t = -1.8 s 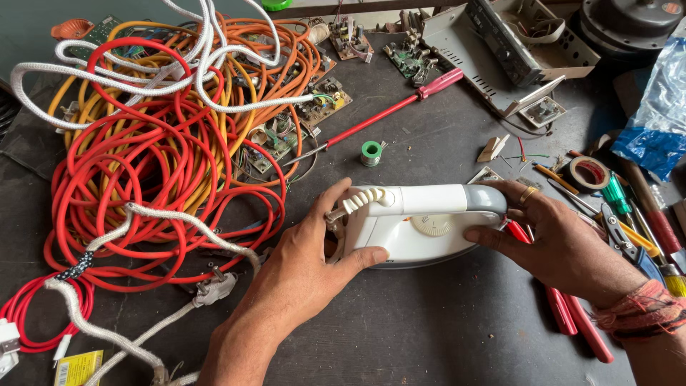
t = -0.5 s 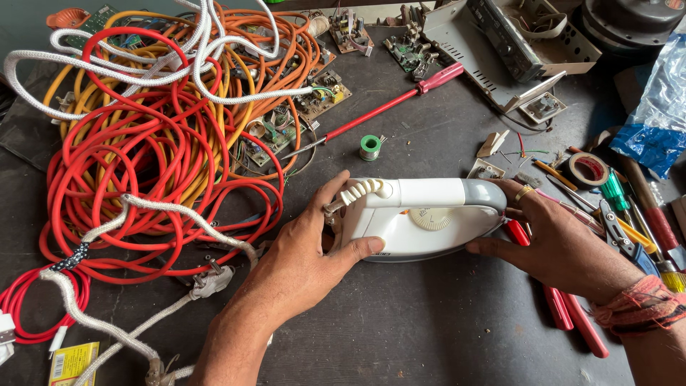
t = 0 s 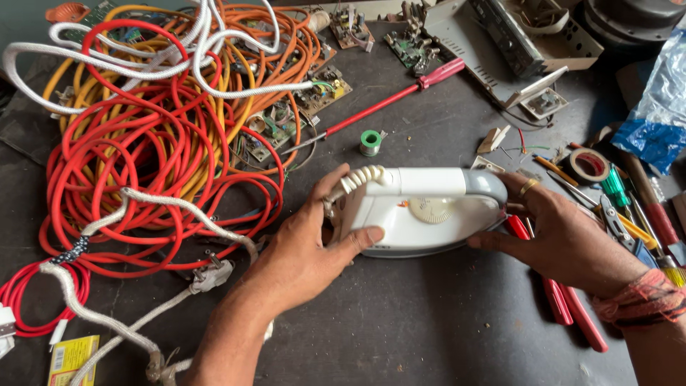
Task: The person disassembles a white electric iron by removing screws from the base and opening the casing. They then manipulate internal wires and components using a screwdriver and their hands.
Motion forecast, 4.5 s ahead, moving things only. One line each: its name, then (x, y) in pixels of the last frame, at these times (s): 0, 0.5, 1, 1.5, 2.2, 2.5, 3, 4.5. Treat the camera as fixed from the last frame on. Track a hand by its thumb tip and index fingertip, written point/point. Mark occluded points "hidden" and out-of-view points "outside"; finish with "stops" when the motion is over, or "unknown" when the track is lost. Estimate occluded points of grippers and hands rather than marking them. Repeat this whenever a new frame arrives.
white electric iron: (418, 211) (422, 186) (409, 183) (404, 171) (403, 161) (420, 169) (421, 194) (418, 196)
left hand: (379, 232)/(343, 160) (362, 193)/(346, 190) (352, 188)/(332, 170) (327, 168)/(318, 193) (300, 137)/(321, 199) (352, 197)/(329, 216) (367, 234)/(331, 188) (427, 172)/(413, 202)
right hand: (475, 245)/(478, 180) (495, 211)/(501, 141) (498, 176)/(495, 148) (542, 158)/(506, 136) (537, 148)/(504, 144) (545, 148)/(516, 127) (539, 147)/(507, 131) (431, 232)/(415, 189)

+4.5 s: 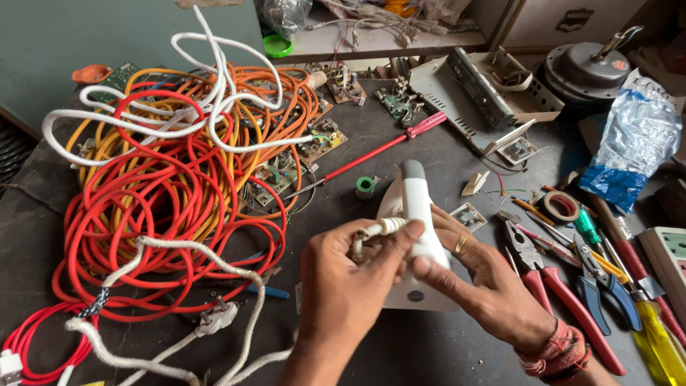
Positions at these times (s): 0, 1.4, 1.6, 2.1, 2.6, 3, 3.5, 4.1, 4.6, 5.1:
white electric iron: (413, 241) (422, 219) (423, 214) (410, 208) (402, 205) (394, 197) (406, 194) (413, 195) (419, 201) (418, 205)
short red-handled screwdriver: (533, 306) (533, 306) (533, 306) (533, 306) (533, 306) (542, 277) (482, 241) (502, 253) (507, 261) (520, 268)
left hand: (420, 223)/(408, 247) (372, 204)/(427, 196) (362, 188)/(443, 186) (354, 181)/(412, 176) (331, 184)/(395, 165) (319, 176)/(395, 163) (339, 183)/(406, 169) (357, 187)/(414, 173) (370, 199)/(421, 181) (380, 210)/(416, 188)
right hand: (426, 273)/(409, 233) (499, 188)/(442, 201) (487, 191)/(445, 201) (615, 273)/(619, 279) (513, 326)/(545, 276) (533, 285)/(546, 275) (499, 269)/(505, 252) (479, 253)/(493, 254) (488, 254)/(490, 263) (496, 264)/(497, 248)

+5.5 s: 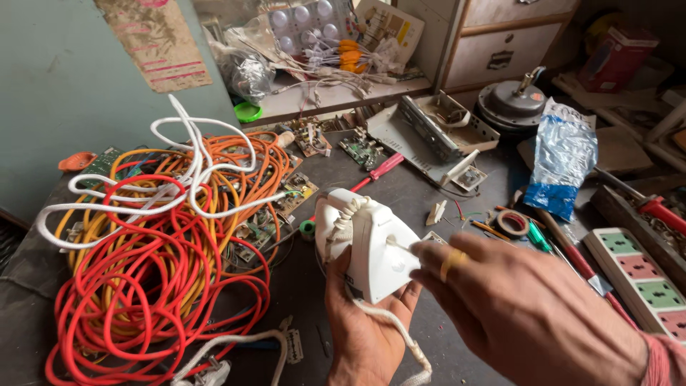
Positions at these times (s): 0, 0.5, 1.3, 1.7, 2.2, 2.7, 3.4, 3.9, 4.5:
white electric iron: (367, 244) (354, 240) (358, 239) (354, 239) (351, 239) (346, 240) (349, 242) (348, 243) (354, 241)
short red-handled screwdriver: (420, 255) (403, 246) (375, 226) (367, 234) (355, 245) (352, 276) (358, 295) (342, 326) (348, 303)
left hand: (335, 252)/(373, 231) (321, 244)/(364, 223) (315, 238)/(366, 221) (314, 240)/(362, 222) (309, 240)/(361, 221) (303, 240)/(357, 219) (302, 244)/(357, 221) stops
right hand: (438, 289)/(423, 258) (390, 262)/(399, 232) (383, 240)/(373, 182) (386, 261)/(378, 209) (376, 263)/(365, 220) (381, 281)/(368, 246) (382, 270)/(365, 248) (364, 287)/(353, 261) (381, 280)/(369, 257)

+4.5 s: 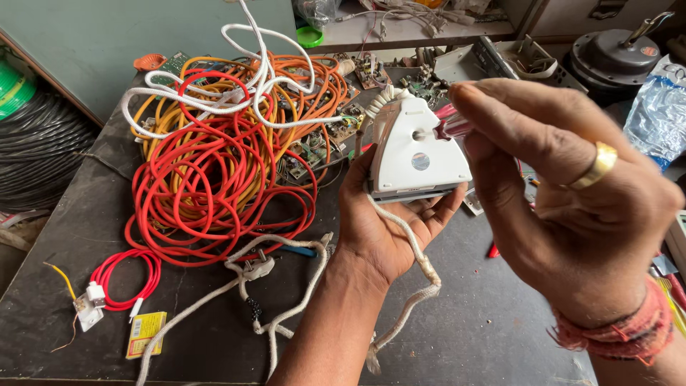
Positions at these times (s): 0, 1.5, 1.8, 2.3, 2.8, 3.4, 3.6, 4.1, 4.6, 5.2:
white electric iron: (414, 148) (415, 153) (415, 153) (420, 156) (416, 154) (417, 154) (417, 156) (417, 153) (411, 174) (405, 199)
short red-handled screwdriver: (450, 127) (523, 85) (519, 88) (521, 106) (486, 123) (465, 115) (463, 112) (460, 116) (502, 166) (472, 235)
left hand: (361, 143)/(420, 136) (365, 145)/(421, 137) (367, 143)/(423, 138) (370, 142)/(423, 138) (367, 141)/(422, 136) (368, 142)/(419, 132) (367, 143)/(421, 135) (365, 143)/(420, 135) (376, 171)/(425, 165) (390, 227)/(408, 243)
right hand: (463, 149)/(467, 105) (583, 69)/(576, 31) (586, 56)/(582, 18) (563, 79)/(605, 61) (493, 127)/(536, 98) (474, 128)/(494, 79) (474, 128)/(491, 76) (484, 137)/(481, 83) (448, 170)/(479, 159) (414, 238)/(448, 193)

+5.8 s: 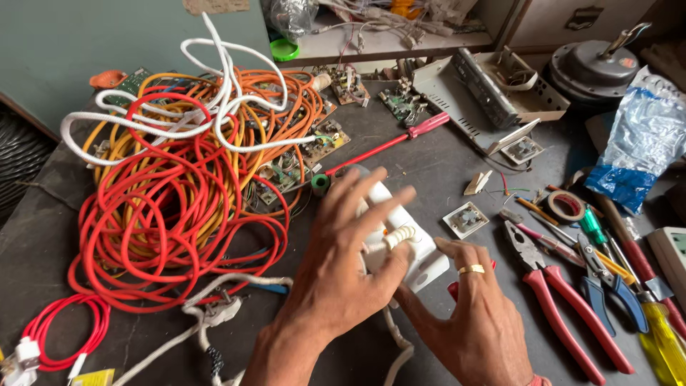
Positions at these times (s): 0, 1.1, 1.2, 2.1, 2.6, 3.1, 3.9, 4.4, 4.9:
white electric iron: (388, 231) (391, 242) (391, 242) (392, 236) (389, 238) (382, 228) (387, 232) (372, 206) (324, 176)
short red-handled screwdriver: (454, 289) (444, 297) (445, 298) (451, 298) (447, 300) (439, 294) (485, 286) (470, 273) (448, 262)
left hand: (406, 247)/(406, 196) (410, 252)/(410, 203) (410, 255)/(408, 205) (422, 280)/(410, 205) (419, 256)/(407, 235) (417, 245)/(411, 219) (411, 247)/(407, 219) (326, 166)/(325, 164) (238, 119)/(268, 127)
right hand: (394, 295)/(441, 239) (385, 317)/(443, 246) (388, 319)/(448, 249) (392, 320)/(451, 265) (396, 321)/(451, 259) (389, 314)/(432, 238) (453, 288)/(458, 280) (418, 265)/(414, 231) (398, 249)/(388, 200)

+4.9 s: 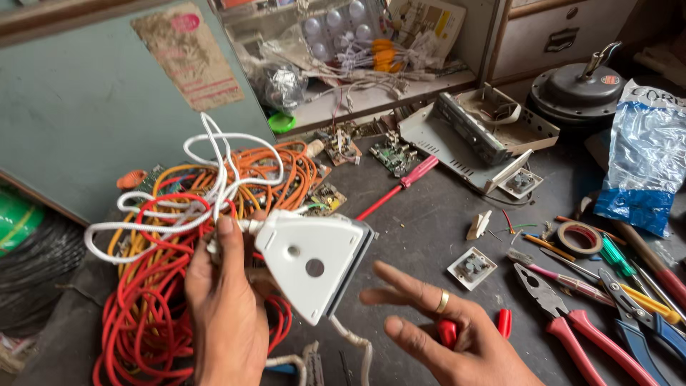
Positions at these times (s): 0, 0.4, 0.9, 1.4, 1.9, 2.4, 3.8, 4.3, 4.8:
white electric iron: (311, 259) (305, 266) (325, 277) (380, 306) (377, 299) (384, 292) (382, 299) stops
short red-handled screwdriver: (447, 332) (448, 337) (466, 323) (489, 338) (477, 333) (464, 345) (453, 338) (510, 258) (468, 257)
left hand: (225, 224)/(255, 223) (221, 235)/(247, 230) (240, 252)/(260, 248) (368, 313)/(371, 299) (390, 322)/(381, 289) (374, 297)/(380, 269) (377, 293)/(397, 270) (395, 315)/(396, 275) (421, 357)/(395, 270)
right hand: (392, 325)/(380, 271) (390, 332)/(378, 285) (405, 314)/(397, 276) (427, 358)/(433, 319) (434, 361)/(443, 299) (409, 360)/(429, 291) (413, 336)/(422, 297) (534, 225)/(521, 216) (490, 230)/(484, 227)

